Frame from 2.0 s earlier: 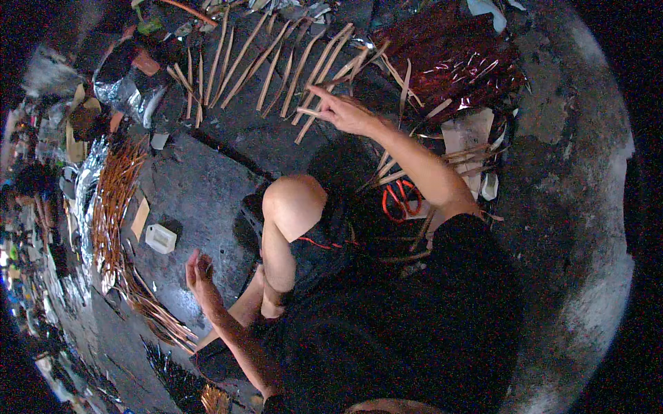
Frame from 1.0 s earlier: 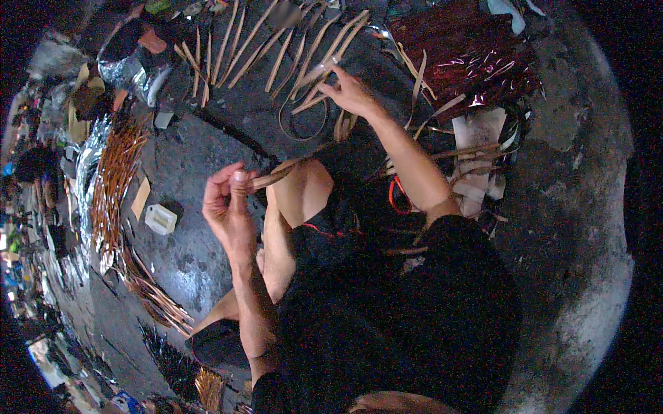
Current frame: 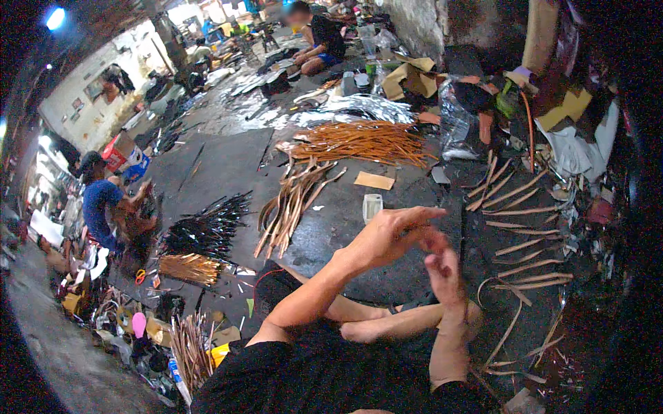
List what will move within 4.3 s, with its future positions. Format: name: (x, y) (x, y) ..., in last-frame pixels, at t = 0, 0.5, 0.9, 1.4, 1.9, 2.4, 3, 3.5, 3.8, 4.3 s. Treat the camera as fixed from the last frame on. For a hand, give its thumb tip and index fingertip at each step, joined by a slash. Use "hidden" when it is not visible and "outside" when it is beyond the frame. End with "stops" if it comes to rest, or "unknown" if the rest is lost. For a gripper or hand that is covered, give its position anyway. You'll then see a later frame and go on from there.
tan leather strip: (408, 240) (349, 209) (367, 223) (338, 233) (324, 234) (313, 236) (314, 241) (310, 246) (311, 247) (324, 252)
left hand: (417, 228)/(432, 208) (309, 173)/(315, 181) (355, 205)/(355, 205) (325, 225)/(332, 215) (312, 229)/(320, 224) (281, 223)/(296, 216) (260, 209)/(266, 203) (235, 200)/(238, 197) (230, 194)/(232, 192) (238, 186)/(239, 185)
right hand: (429, 254)/(428, 239) (377, 257)/(385, 249) (409, 251)/(417, 238) (335, 242)/(342, 227) (323, 242)/(331, 231) (311, 240)/(319, 234) (327, 253)/(332, 248) (343, 269)/(349, 264) (355, 277)/(360, 273) (373, 289)/(378, 284)

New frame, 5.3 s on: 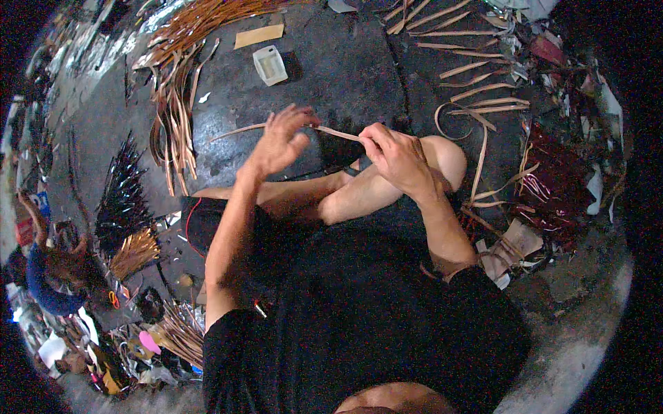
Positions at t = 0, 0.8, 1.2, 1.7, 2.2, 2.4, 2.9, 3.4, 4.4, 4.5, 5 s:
tan leather strip: (323, 129) (331, 138) (337, 136) (345, 139) (342, 141) (340, 140) (349, 114) (358, 145) (352, 147) stops
left hand: (292, 130)/(304, 115) (323, 143)/(323, 137) (324, 143)/(321, 137) (322, 144)/(319, 140) (319, 147)/(321, 143) (318, 146)/(318, 141) (233, 134)/(232, 131) (319, 168)/(323, 144) (341, 156)/(339, 150) (341, 155)/(339, 150) (336, 152)/(334, 144)
right hand: (369, 142)/(370, 137) (342, 141)/(348, 136) (356, 141)/(361, 135) (375, 148)/(376, 131) (372, 137)/(375, 127) (358, 145)/(363, 140) (427, 116)/(427, 114) (417, 137)/(419, 134) (368, 158)/(369, 139) (369, 158)/(370, 139) (361, 149)/(364, 142)

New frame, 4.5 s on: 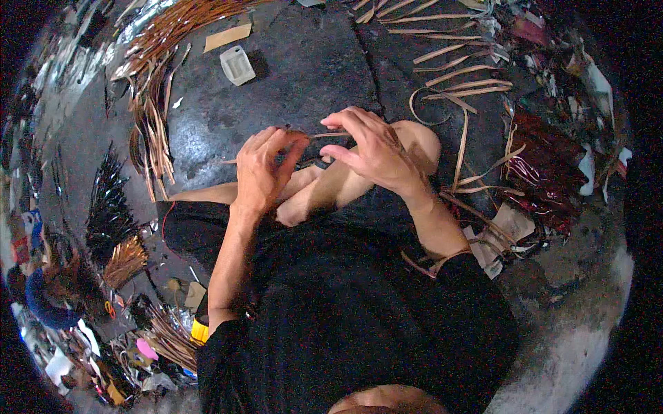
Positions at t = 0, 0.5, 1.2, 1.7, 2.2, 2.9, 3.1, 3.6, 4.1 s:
tan leather strip: (313, 136) (309, 135) (278, 120) (286, 117) (284, 103) stops
left hand: (302, 146)/(299, 140) (297, 142)/(294, 135) (272, 125)/(271, 126) (275, 128)/(275, 123) (279, 109)/(278, 107) (277, 112)/(275, 103) (276, 111)/(273, 106) (277, 109)/(275, 107) (268, 108)/(267, 107)
right hand: (331, 146)/(331, 126) (323, 137)/(326, 130) (283, 118)/(288, 113) (305, 107)/(303, 103) (247, 85)/(248, 60) (237, 77)/(256, 70) (284, 66)/(285, 62) (294, 109)/(290, 101) (311, 95)/(325, 92)

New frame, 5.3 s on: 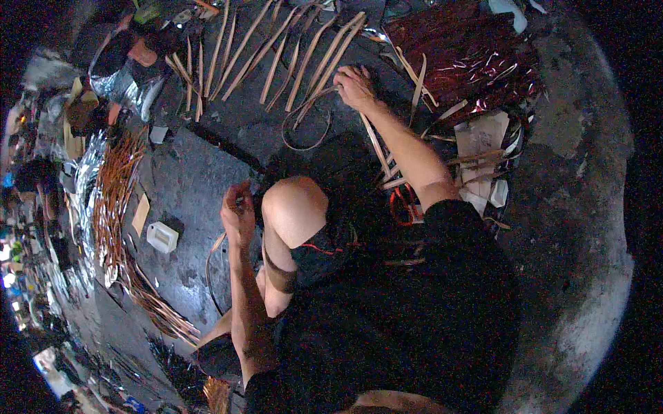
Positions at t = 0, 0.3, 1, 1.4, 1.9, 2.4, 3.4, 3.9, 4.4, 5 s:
tan leather strip: (293, 143) (301, 120) (210, 228) (189, 249) (185, 274) (185, 286) (187, 301) (191, 302) (197, 302) (205, 297)
left hand: (246, 195)/(247, 187) (285, 151)/(287, 149) (182, 262)/(180, 254) (164, 285)/(161, 273) (157, 310)/(160, 297) (150, 330)/(150, 319) (137, 354)/(136, 347) (138, 359)/(138, 352) (139, 357)/(140, 350) (145, 354)/(146, 348)
right hand: (340, 88)/(336, 81) (331, 109)/(320, 102) (208, 220)/(202, 218) (180, 288)/(166, 272) (170, 307)/(162, 303) (181, 309)/(175, 307) (208, 302)/(200, 301) (216, 296)/(211, 294) (227, 294)/(219, 293) (235, 287)/(227, 286)

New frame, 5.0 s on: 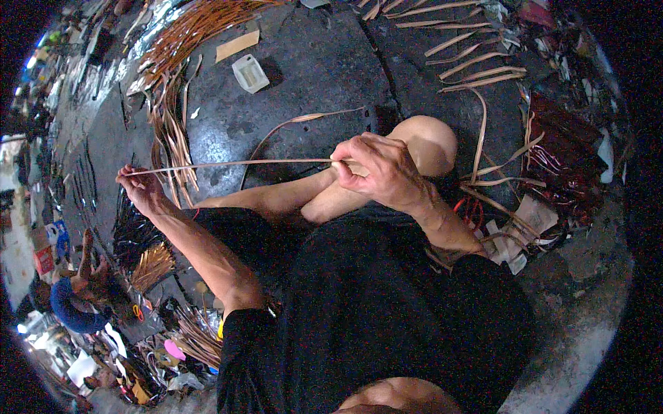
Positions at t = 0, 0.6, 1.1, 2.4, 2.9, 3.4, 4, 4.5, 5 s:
tan leather strip: (288, 122) (288, 122) (281, 124) (302, 149) (309, 111) (289, 115) stops
tan leather strip: (234, 162) (255, 141) (274, 97) (291, 93) stops
tan leather strip: (482, 126) (482, 126) (482, 126) (482, 126) (482, 126) (481, 100) (459, 107) (466, 130) (476, 118)
left hand: (116, 179)/(123, 173) (137, 168)/(145, 160) (282, 130)/(279, 121) (270, 160)/(272, 153) (227, 138)/(225, 132) (245, 158)/(245, 149) (429, 120)/(436, 102) (459, 123)/(461, 119) (423, 105)/(415, 103)
right hand: (342, 164)/(344, 156) (373, 133)/(375, 127) (349, 105)/(345, 81) (340, 149)/(340, 141) (400, 103)/(401, 97) (472, 97)/(480, 92) (466, 117)/(468, 115) (446, 115)/(435, 105) (451, 107)/(443, 99)

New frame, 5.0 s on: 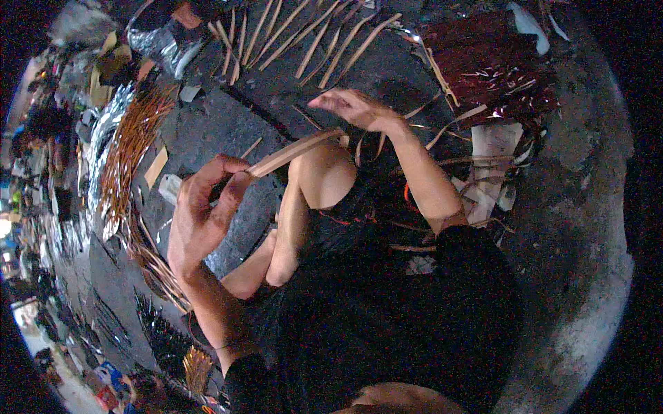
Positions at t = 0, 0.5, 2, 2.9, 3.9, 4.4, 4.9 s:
tan leather strip: (290, 152) (234, 249) (156, 291) (174, 273) (203, 278) (208, 266) (218, 209)
left hand: (243, 180)/(243, 177) (208, 259)/(207, 250) (137, 311)/(137, 295) (120, 301)/(121, 295) (130, 319)/(132, 312) (136, 311)/(139, 304) (159, 269)/(157, 262)
right hand: (326, 119)/(320, 115) (249, 227)/(234, 208) (159, 298)/(155, 293) (188, 283)/(182, 280) (234, 278)/(225, 277) (246, 255)/(238, 252) (325, 83)/(323, 73)

